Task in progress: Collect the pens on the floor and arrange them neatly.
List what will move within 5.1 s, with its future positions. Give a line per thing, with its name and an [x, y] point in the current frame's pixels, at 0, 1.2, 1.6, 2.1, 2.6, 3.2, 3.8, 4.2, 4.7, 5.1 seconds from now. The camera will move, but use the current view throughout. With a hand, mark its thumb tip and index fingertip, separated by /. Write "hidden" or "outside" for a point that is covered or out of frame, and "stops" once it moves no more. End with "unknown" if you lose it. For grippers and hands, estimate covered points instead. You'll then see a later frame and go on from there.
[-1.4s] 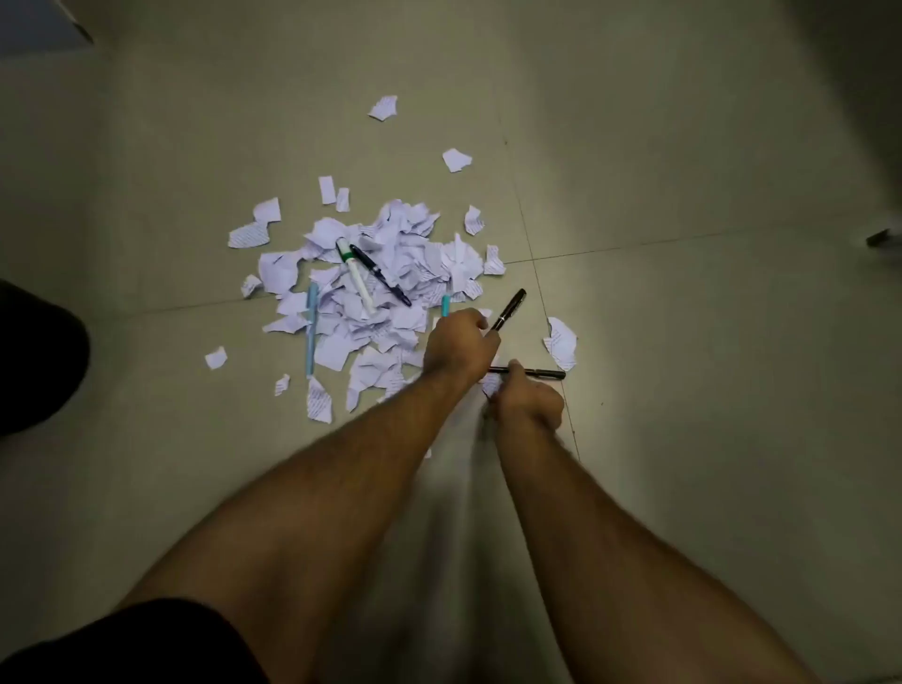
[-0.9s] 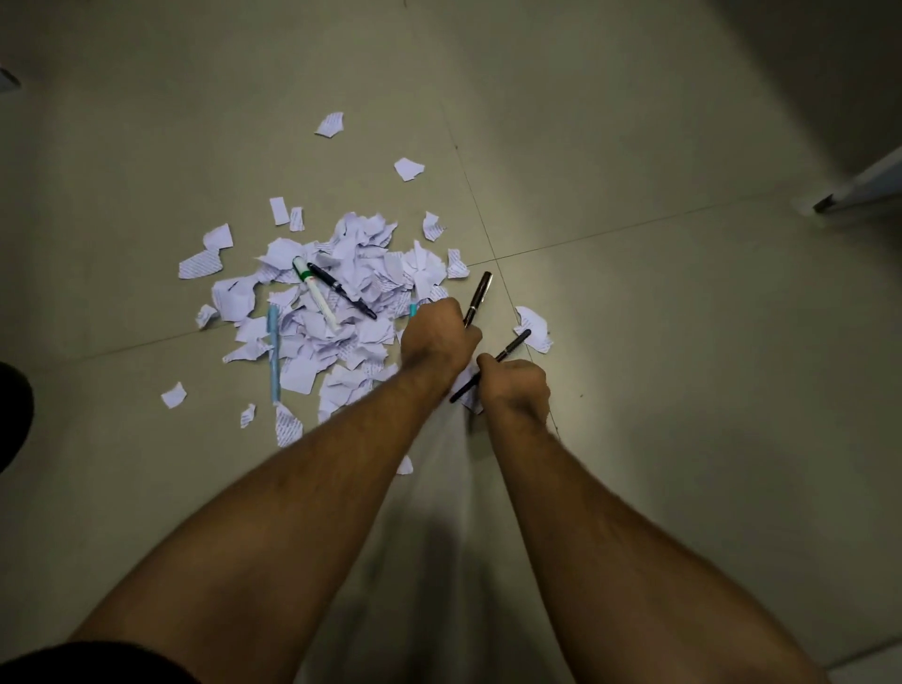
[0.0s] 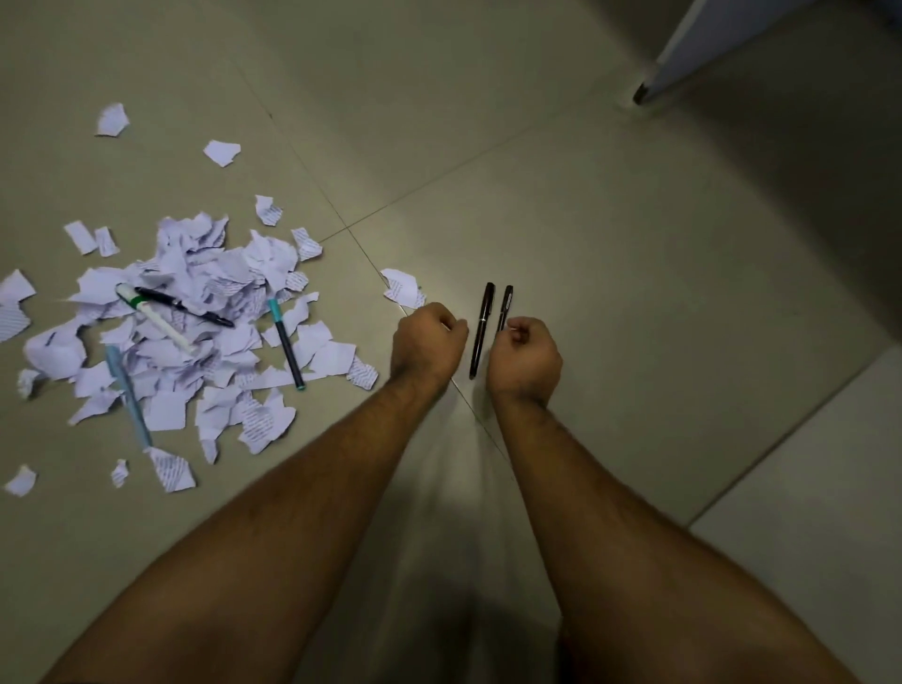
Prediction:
pen with teal cap: [286, 343] [259, 330] [264, 313] [486, 316] [494, 321] [496, 338] stops
black and silver pen: [185, 306] [162, 299] [212, 301] [440, 305] [469, 314] [458, 311] stops
light blue pen: [128, 398] [128, 398] [128, 398] [128, 398] [128, 398] [128, 398] [110, 363] [128, 365] [178, 385] [260, 335]
white marker with green band: [155, 317] [155, 317] [155, 317] [155, 317] [155, 317] [155, 317] [135, 314] [115, 328] [160, 308] [248, 281]
left hand: [463, 321]/[457, 330] [213, 295]/[184, 310] [237, 323]/[225, 337] [447, 331]/[436, 352] [461, 332]/[457, 352] [311, 335]/[308, 338] [115, 372]/[96, 381] [136, 355]/[110, 379] [162, 350]/[170, 367] [253, 314]/[244, 317]
right hand: [512, 333]/[505, 327] [252, 346]/[270, 334] [255, 327]/[274, 320] [478, 336]/[487, 328] [488, 338]/[494, 327] [335, 326]/[334, 315] [155, 330]/[164, 318] [131, 359]/[160, 347] [183, 341]/[208, 330] [269, 323]/[284, 316]

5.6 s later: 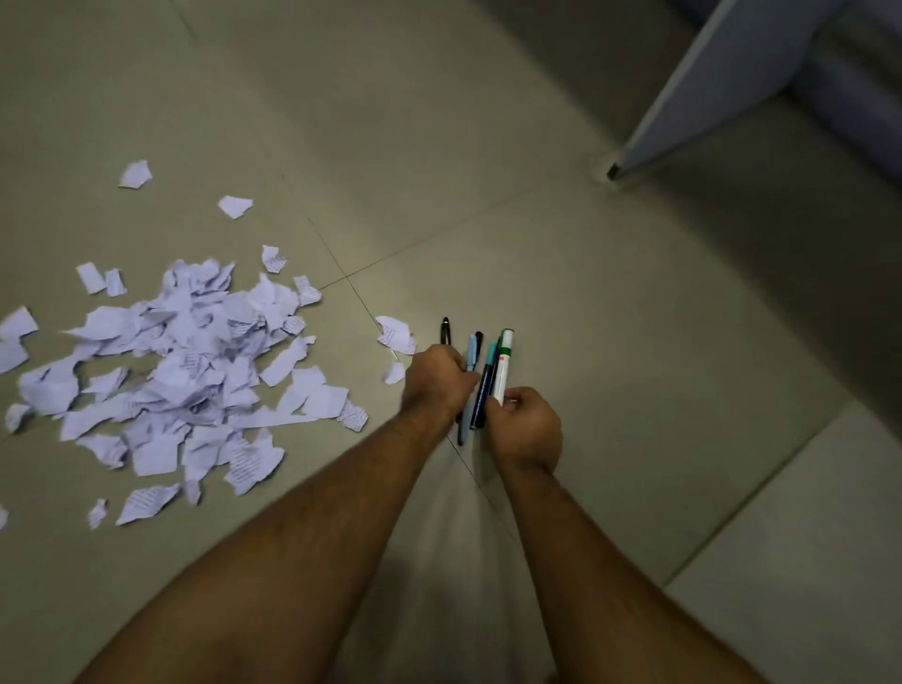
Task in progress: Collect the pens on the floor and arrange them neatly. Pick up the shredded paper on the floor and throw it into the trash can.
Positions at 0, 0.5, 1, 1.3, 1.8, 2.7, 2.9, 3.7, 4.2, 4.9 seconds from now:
light blue pen: [467, 388] [477, 368] stops
torn white paper scraps: [190, 369] [190, 369] [190, 369] [190, 369] [190, 369] [190, 369] [190, 369] [173, 359] [190, 402] outside
left hand: [479, 375]/[465, 377] [430, 357]/[433, 363] [221, 405]/[228, 412] [106, 482]/[112, 481] outside outside outside [225, 442]/[170, 386] [177, 425]/[176, 412] outside
right hand: [494, 396]/[501, 398] [454, 374]/[453, 365] [260, 393]/[261, 378] [168, 449]/[169, 419] outside [109, 482]/[107, 429] [65, 471]/[65, 427] [208, 420]/[210, 369] [216, 398]/[216, 393] outside/[3, 334]

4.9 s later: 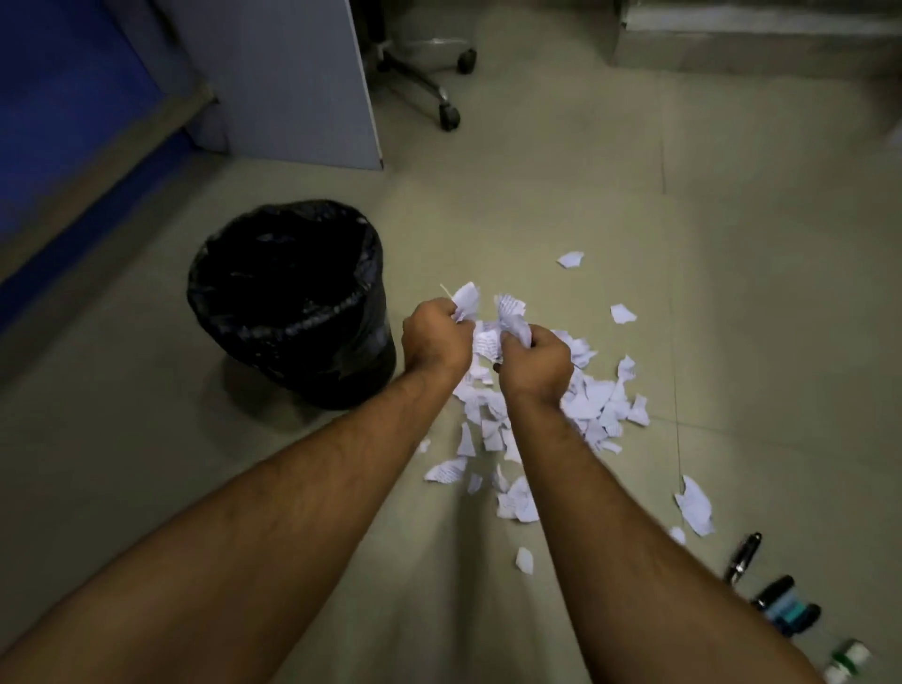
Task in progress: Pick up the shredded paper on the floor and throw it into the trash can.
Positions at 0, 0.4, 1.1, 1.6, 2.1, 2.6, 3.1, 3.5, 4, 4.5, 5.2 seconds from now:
torn white paper scraps: [488, 319] [308, 202] [463, 348] [463, 348] [555, 386] [545, 400] [551, 403] [517, 294] [286, 231] [455, 397] [526, 374]
left hand: [464, 320]/[458, 331] [317, 216]/[313, 232] [308, 225]/[307, 216] [511, 296]/[515, 286] [559, 411]/[549, 370] [528, 417]/[527, 405] [522, 390]/[517, 394] [492, 285]/[480, 298] [294, 225]/[284, 254] [406, 223]/[414, 215] [526, 402]/[514, 351]
right hand: [508, 330]/[503, 338] [349, 228]/[349, 243] [345, 226]/[340, 217] [537, 299]/[534, 288] [559, 406]/[581, 388] [554, 425]/[555, 414] [586, 409]/[580, 411] [531, 306]/[532, 325] [300, 244]/[307, 243] [439, 209]/[436, 198] [523, 386]/[549, 353]

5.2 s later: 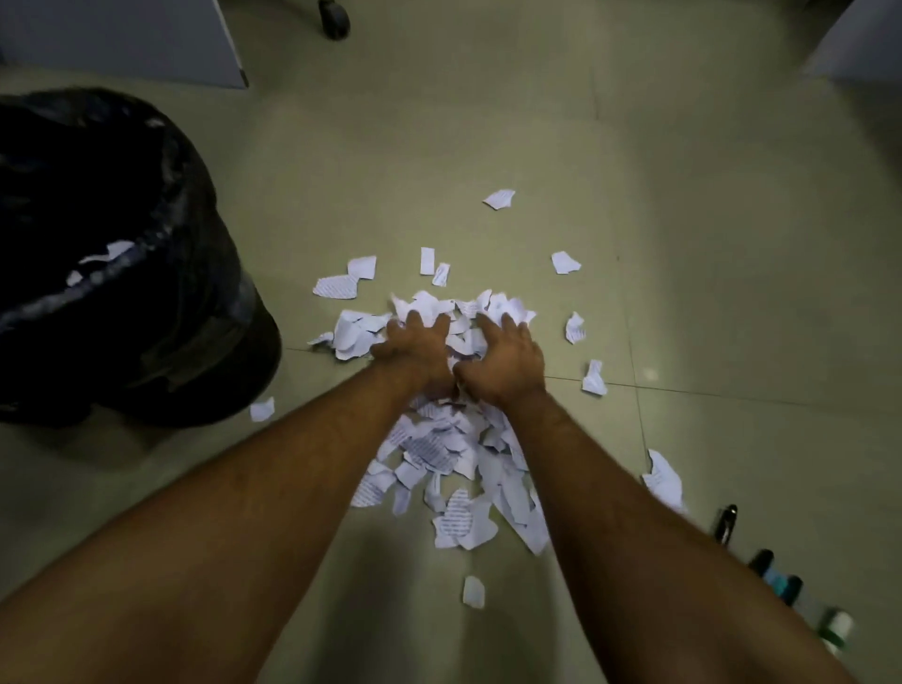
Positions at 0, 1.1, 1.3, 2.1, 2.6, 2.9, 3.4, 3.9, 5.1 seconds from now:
torn white paper scraps: [458, 346] [399, 242] [302, 162] [433, 447] [433, 447] [433, 447] [444, 431] [410, 420] [422, 422]
left hand: [460, 383]/[441, 318] [343, 221]/[356, 244] [204, 116]/[203, 146] [15, 144]/[43, 147] [311, 161]/[312, 154] [416, 302]/[404, 280] [441, 430]/[383, 393] [377, 407]/[354, 384] [392, 432]/[386, 417]
right hand: [455, 363]/[484, 317] [407, 229]/[401, 264] [255, 118]/[260, 164] [31, 131]/[12, 103] [344, 148]/[340, 133] [453, 262]/[454, 252] [435, 455]/[466, 404] [423, 448]/[445, 398] [453, 406]/[448, 400]

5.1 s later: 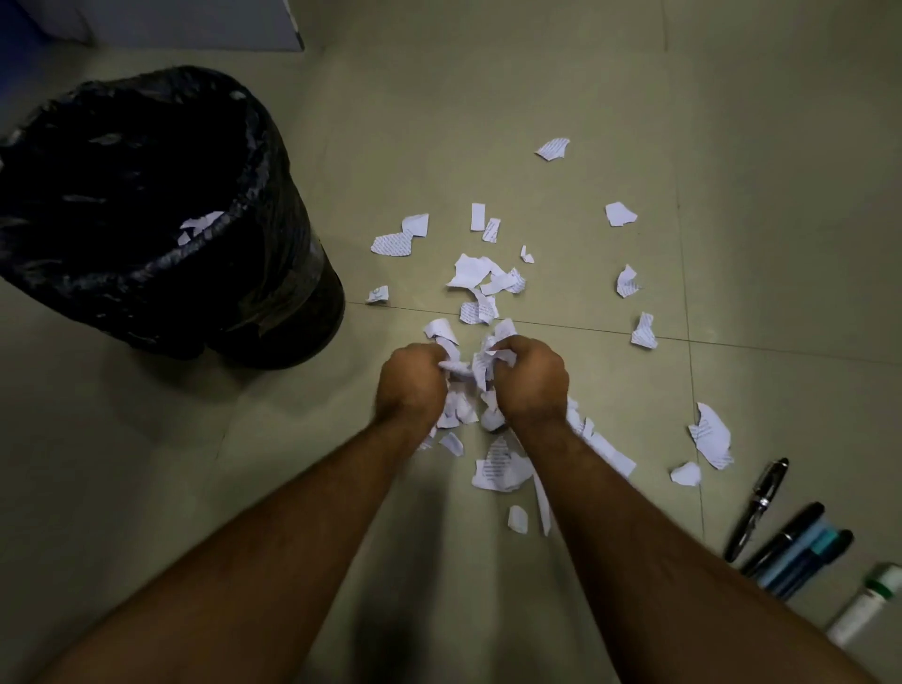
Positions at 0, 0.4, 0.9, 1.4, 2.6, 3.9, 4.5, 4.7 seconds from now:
torn white paper scraps: [472, 371] [441, 267] [73, 88] [355, 427] [565, 394] [510, 368] [518, 356] [523, 357]
left hand: [444, 377]/[439, 365] [410, 277]/[421, 281] [59, 85]/[56, 114] [159, 111]/[173, 100] [577, 461]/[582, 410] [473, 436]/[449, 403] [483, 398]/[471, 340] [487, 363]/[473, 318]
right hand: [501, 355]/[496, 350] [474, 253]/[460, 247] [113, 85]/[86, 85] [177, 67]/[165, 46] [633, 435]/[695, 421] [515, 406]/[551, 373] [581, 386]/[626, 368] [569, 361]/[624, 343]

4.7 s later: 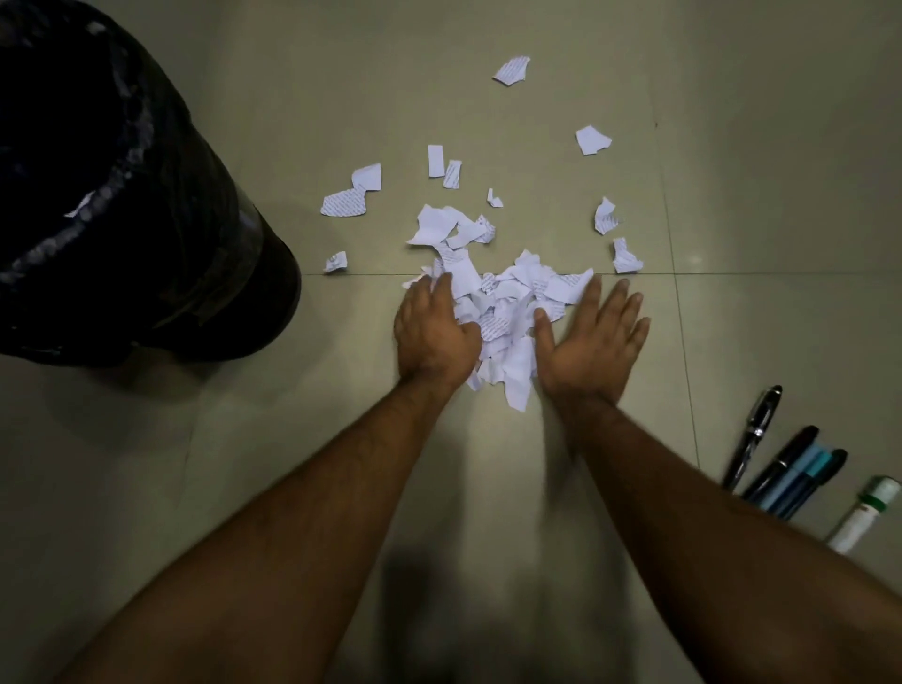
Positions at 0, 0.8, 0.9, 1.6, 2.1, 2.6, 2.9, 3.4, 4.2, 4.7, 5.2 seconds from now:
torn white paper scraps: [500, 313] [477, 310] [479, 308] [479, 293] [503, 245] [503, 245] [503, 245] [503, 245] [494, 304] [479, 316] [480, 339]
left hand: [462, 325]/[442, 277] [409, 253]/[375, 222] [437, 258]/[423, 224] [476, 195]/[463, 175] [524, 138]/[511, 106] [604, 154]/[605, 109] [587, 156]/[580, 162] [540, 127]/[531, 120] [496, 255]/[483, 222] [463, 393]/[467, 293] [440, 338]/[445, 333]
right hand: [549, 311]/[607, 284] [524, 276]/[558, 234] [518, 281]/[554, 239] [518, 278]/[559, 240] [517, 275]/[559, 239] [511, 274]/[556, 239] [512, 276]/[557, 242] [510, 277]/[558, 241] [535, 278]/[567, 249] [466, 376]/[493, 302] [512, 348]/[502, 341]

